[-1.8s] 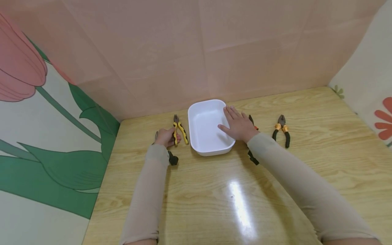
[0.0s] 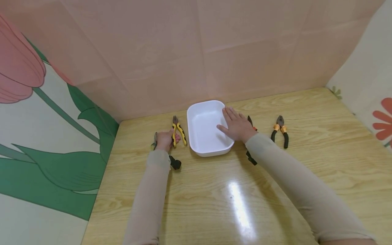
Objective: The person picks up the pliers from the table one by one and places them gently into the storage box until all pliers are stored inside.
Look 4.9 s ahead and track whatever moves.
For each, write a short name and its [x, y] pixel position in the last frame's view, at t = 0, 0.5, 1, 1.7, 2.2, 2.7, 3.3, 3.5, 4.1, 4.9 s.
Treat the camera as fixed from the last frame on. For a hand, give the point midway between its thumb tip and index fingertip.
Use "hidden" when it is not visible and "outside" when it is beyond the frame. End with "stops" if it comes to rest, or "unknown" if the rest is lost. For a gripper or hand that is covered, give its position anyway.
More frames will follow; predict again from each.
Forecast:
yellow and black pliers: [177, 129] [177, 129] [174, 127] [173, 124] [176, 120] [182, 117] [188, 117] [190, 118] [197, 121] [204, 122]
left hand: [181, 131] [181, 130] [178, 129] [177, 126] [181, 123] [186, 120] [193, 121] [194, 122] [202, 124] [209, 126]

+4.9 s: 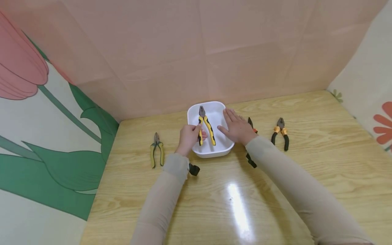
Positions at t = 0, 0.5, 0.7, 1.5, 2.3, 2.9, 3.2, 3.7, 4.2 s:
yellow and black pliers: [205, 123] [205, 125] [206, 125] [209, 128] [211, 132] stops
left hand: [209, 127] [210, 128] [211, 129] [211, 131] [215, 133] [218, 135] stops

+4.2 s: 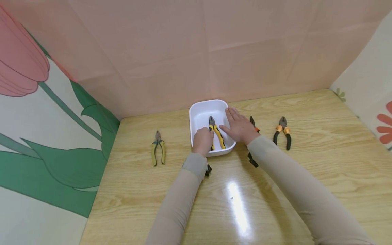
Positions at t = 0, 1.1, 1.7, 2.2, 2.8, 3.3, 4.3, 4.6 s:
left hand: [220, 135] [219, 133] [219, 132] [218, 129] [218, 126] [216, 124] [206, 121] [199, 120]

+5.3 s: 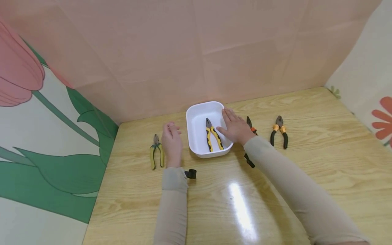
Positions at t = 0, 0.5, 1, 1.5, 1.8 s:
left hand: [180, 123] [169, 129] [162, 138] [157, 143] [153, 146]

